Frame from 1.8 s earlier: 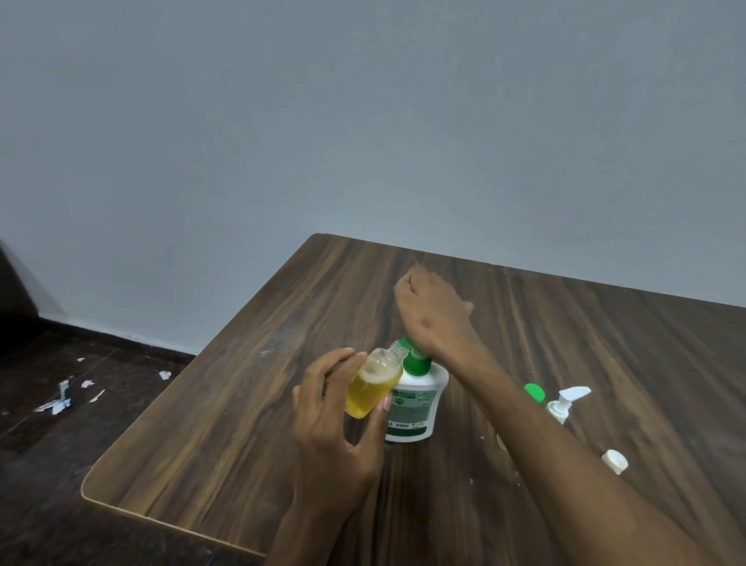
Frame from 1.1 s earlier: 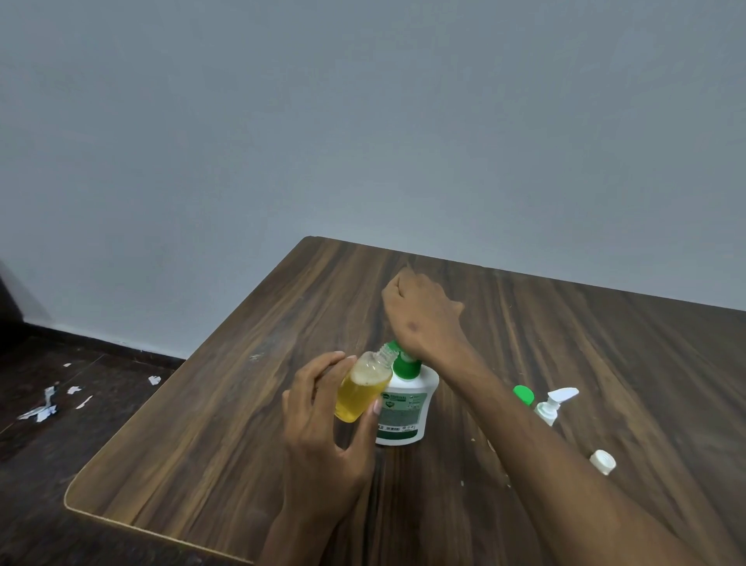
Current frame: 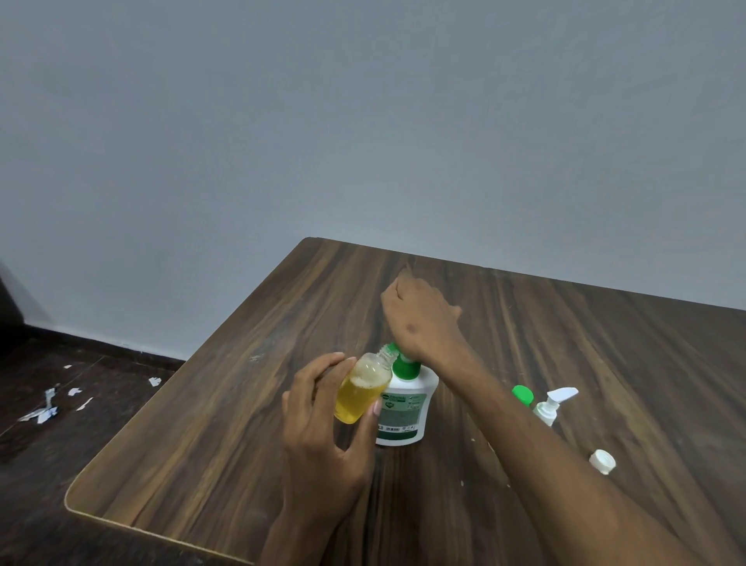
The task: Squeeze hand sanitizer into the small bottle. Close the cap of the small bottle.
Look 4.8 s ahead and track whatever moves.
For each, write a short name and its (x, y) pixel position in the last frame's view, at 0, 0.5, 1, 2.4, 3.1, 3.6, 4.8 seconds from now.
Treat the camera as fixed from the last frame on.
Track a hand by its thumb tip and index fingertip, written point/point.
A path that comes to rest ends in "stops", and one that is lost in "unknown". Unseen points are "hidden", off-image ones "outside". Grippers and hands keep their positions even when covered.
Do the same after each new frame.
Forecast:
small clear bottle with yellow liquid: (364, 386) (363, 386) (353, 388) (608, 490) (602, 477) stops
small white cap: (603, 461) (603, 461) (603, 461) (711, 451) (701, 465) (650, 456) (633, 455)
left hand: (372, 402)/(355, 365) (372, 401)/(354, 365) (368, 398)/(341, 371) (620, 515)/(606, 474) (611, 504)/(607, 448) (613, 500)/(604, 448) (604, 505)/(601, 469)
right hand: (396, 291)/(393, 308) (397, 289)/(392, 306) (414, 262)/(407, 273) (689, 460)/(679, 434) (688, 454)/(663, 449) (630, 463)/(628, 452) (623, 482)/(672, 478)

